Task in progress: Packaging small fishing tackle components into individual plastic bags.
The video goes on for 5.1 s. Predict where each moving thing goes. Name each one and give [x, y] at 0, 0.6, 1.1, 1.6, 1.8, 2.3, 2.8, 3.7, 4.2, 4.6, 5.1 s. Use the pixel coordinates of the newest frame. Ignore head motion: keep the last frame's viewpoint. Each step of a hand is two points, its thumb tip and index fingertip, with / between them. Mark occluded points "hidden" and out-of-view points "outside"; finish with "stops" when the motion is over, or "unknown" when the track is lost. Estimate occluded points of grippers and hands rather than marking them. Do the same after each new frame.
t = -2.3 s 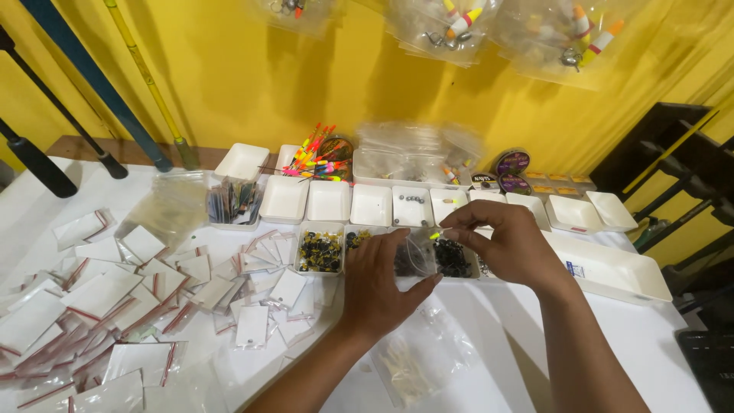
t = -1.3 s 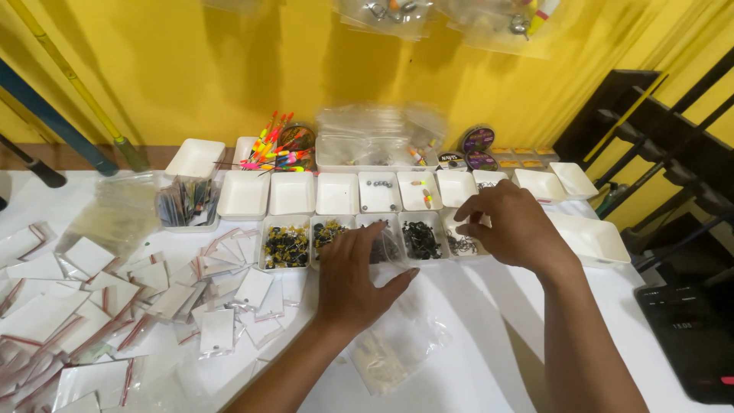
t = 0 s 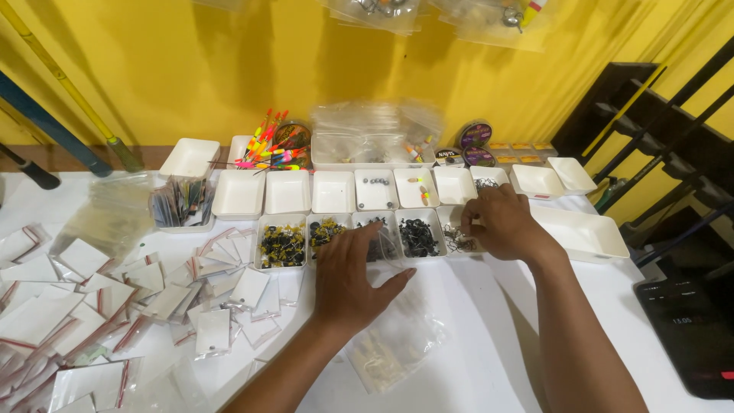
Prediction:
small clear zip bag: [384, 249] [386, 250] [386, 252] [387, 254] [390, 256] [389, 256] [374, 245] [373, 241] [381, 136] [374, 142] [382, 141]
small metal fishing hook: hidden hidden [465, 223] [440, 230] [418, 248] [394, 252] hidden hidden hidden hidden hidden
left hand: [405, 274]/[381, 224] [404, 274]/[380, 222] [405, 275]/[381, 224] [410, 277]/[387, 227] [410, 278]/[389, 228] [412, 278]/[387, 226] [400, 262]/[356, 218] [358, 225]/[351, 218] [340, 218]/[334, 214] stops
right hand: [470, 231]/[468, 229] [471, 230]/[468, 225] [473, 222]/[472, 218] [445, 230]/[440, 225] [423, 244]/[425, 241] [404, 251]/[396, 255] [394, 260]/[388, 258] [390, 246]/[389, 238] [404, 143]/[408, 143] [393, 147]/[396, 148] [389, 154]/[401, 155]

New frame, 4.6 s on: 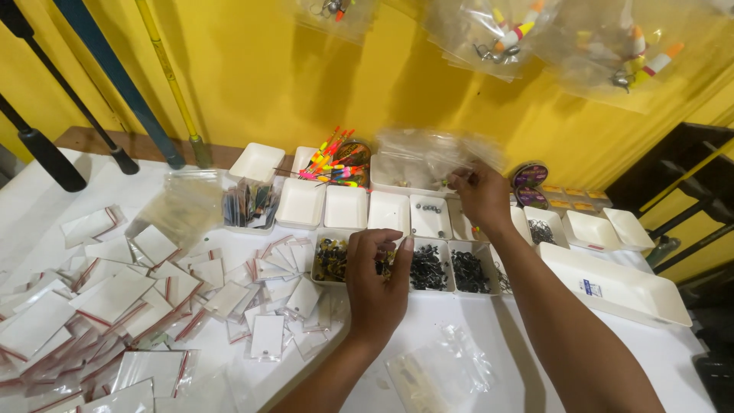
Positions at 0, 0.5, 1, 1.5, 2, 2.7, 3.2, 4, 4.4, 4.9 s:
small clear zip bag: [434, 170] [439, 170] [450, 173] hidden hidden hidden hidden hidden hidden hidden
small clear zip bag: hidden hidden hidden [461, 353] [448, 316] [450, 290] [448, 290] [463, 304] stops
left hand: [406, 244]/[401, 238] [410, 243]/[403, 243] [462, 281]/[446, 276] [463, 376]/[469, 307] [452, 316]/[455, 279] [470, 321]/[454, 244] [468, 310]/[462, 252] [462, 321]/[483, 275] [463, 328]/[485, 278] [460, 322]/[478, 284]
right hand: [450, 176]/[453, 178] [443, 182]/[455, 185] [468, 202]/[491, 180] [488, 240]/[511, 219] [485, 266]/[493, 246] [460, 283]/[462, 286] [460, 272]/[469, 289] [461, 310]/[456, 277] [458, 313]/[447, 278] [463, 314]/[447, 259]

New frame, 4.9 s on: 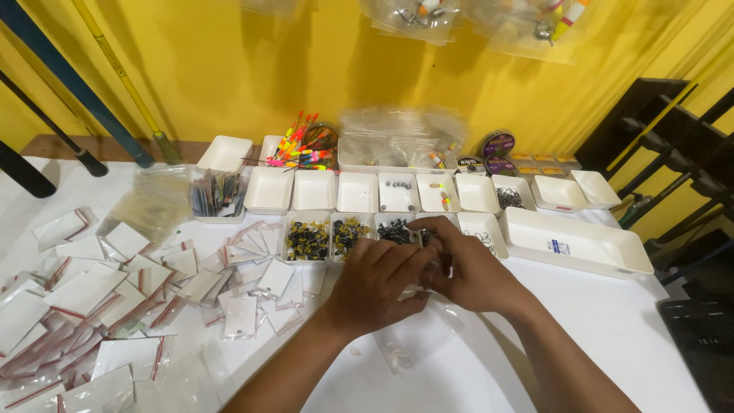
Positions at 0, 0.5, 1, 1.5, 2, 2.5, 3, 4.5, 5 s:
small clear zip bag: [424, 271] [399, 246] [382, 234] [379, 233] [377, 236] [381, 233] [390, 239] [399, 241] [400, 241]
small gray sinker: hidden hidden hidden hidden [400, 185] [397, 188] [394, 224] hidden hidden
left hand: [425, 287]/[436, 247] [411, 263]/[401, 214] [392, 243]/[372, 202] [392, 244]/[370, 201] [393, 244]/[370, 199] [395, 247]/[372, 201] [409, 252]/[383, 206] [413, 261]/[393, 210] [416, 264]/[395, 211]
right hand: [430, 280]/[411, 229] [443, 238]/[443, 213] [436, 211]/[433, 204] [413, 207]/[415, 204] [407, 205]/[413, 202] [403, 190]/[399, 185] [402, 229]/[397, 219] [448, 194]/[445, 194] [443, 194]/[440, 185]

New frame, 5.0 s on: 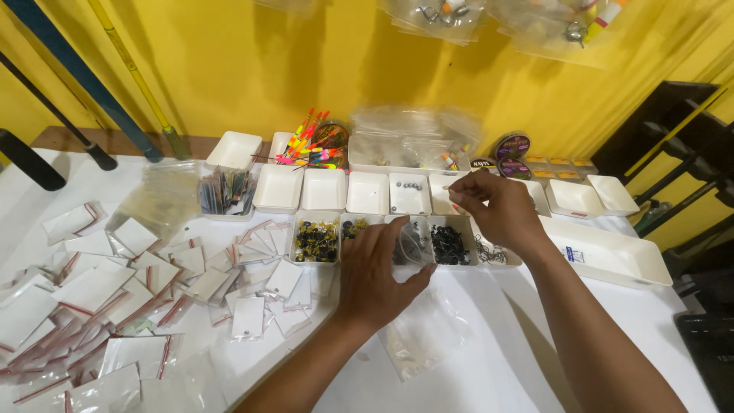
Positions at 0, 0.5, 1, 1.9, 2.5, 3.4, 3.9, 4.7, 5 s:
small clear zip bag: [412, 247] [421, 255] [417, 253] [459, 251] [448, 253] [456, 263] [455, 265] [454, 259] [454, 258]
small yellow-green float: [455, 202] [424, 248] hidden hidden hidden hidden hidden hidden hidden
small metal fishing hook: hidden hidden hidden hidden [493, 237] [486, 240] [459, 256] hidden hidden
left hand: [427, 270]/[407, 216] [436, 275]/[415, 222] [436, 276]/[415, 223] [476, 272]/[451, 220] [462, 275]/[440, 224] [473, 287]/[454, 233] [477, 286]/[453, 232] stops
right hand: [456, 199]/[453, 189] [432, 253]/[426, 233] [490, 233]/[483, 221] [488, 248]/[486, 246] [502, 237]/[497, 235] [491, 238]/[490, 236] [466, 255]/[460, 255] [490, 250]/[492, 242] [494, 241]/[493, 237]

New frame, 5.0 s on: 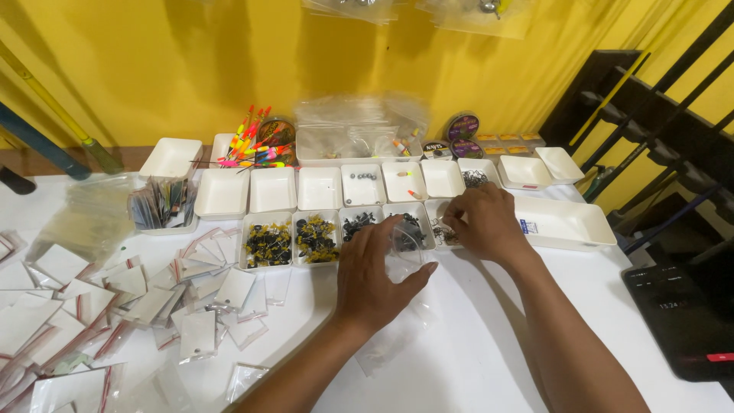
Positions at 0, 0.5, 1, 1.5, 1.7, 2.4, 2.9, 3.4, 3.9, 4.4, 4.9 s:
small clear zip bag: [407, 244] [407, 244] [407, 247] [408, 248] [409, 249] [409, 249] [406, 251] [402, 248] [398, 241] [386, 235] [348, 141]
small metal fishing hook: hidden hidden [449, 224] [454, 217] [451, 214] [456, 216] [420, 244] [409, 245] hidden hidden hidden
left hand: [429, 266]/[398, 216] [428, 268]/[400, 217] [428, 268]/[400, 216] [430, 269]/[403, 218] [429, 270]/[404, 218] [430, 271]/[404, 219] [433, 274]/[404, 219] [435, 272]/[394, 221] [391, 228]/[384, 227] [369, 209]/[365, 217] [312, 192]/[296, 191]
right hand: [451, 222]/[450, 218] [447, 235]/[447, 231] [456, 223]/[455, 220] [461, 212]/[459, 211] [464, 208]/[458, 208] [466, 212]/[468, 209] [428, 246]/[427, 244] [414, 243]/[413, 247] [422, 241]/[425, 211] [388, 248]/[394, 233] [357, 147]/[364, 140]

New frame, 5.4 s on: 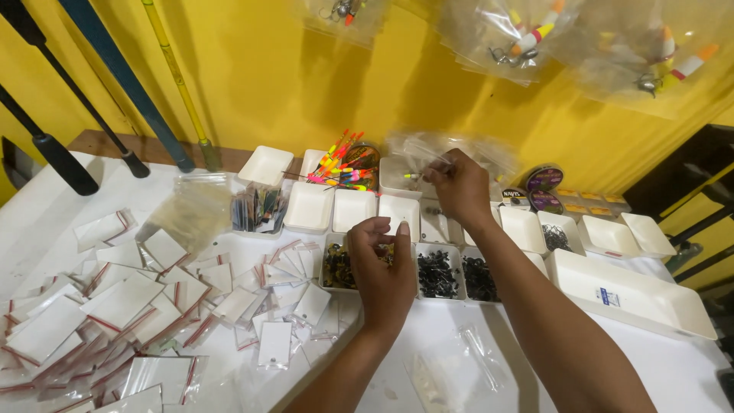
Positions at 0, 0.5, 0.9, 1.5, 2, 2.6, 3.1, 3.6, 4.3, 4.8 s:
small clear zip bag: [422, 168] [417, 175] [409, 175] [429, 179] hidden hidden hidden hidden hidden hidden
small clear zip bag: hidden hidden hidden [450, 387] [468, 366] [471, 307] [483, 308] [475, 305] [492, 306] [490, 311]
left hand: [402, 225]/[384, 220] [406, 228]/[390, 224] [411, 230]/[396, 226] [494, 394]/[478, 325] [485, 363]/[493, 311] [470, 317]/[477, 283] [506, 348]/[489, 264] [488, 319]/[490, 276] [485, 324]/[482, 271] [496, 327]/[495, 275]
right hand: [427, 173]/[431, 170] [422, 188]/[428, 184] [416, 187]/[418, 180] [458, 208]/[473, 194] [496, 263]/[505, 242] [484, 307]/[479, 304] [480, 303]/[483, 304] [480, 295]/[485, 298] [469, 329]/[465, 324] [482, 323]/[463, 321]

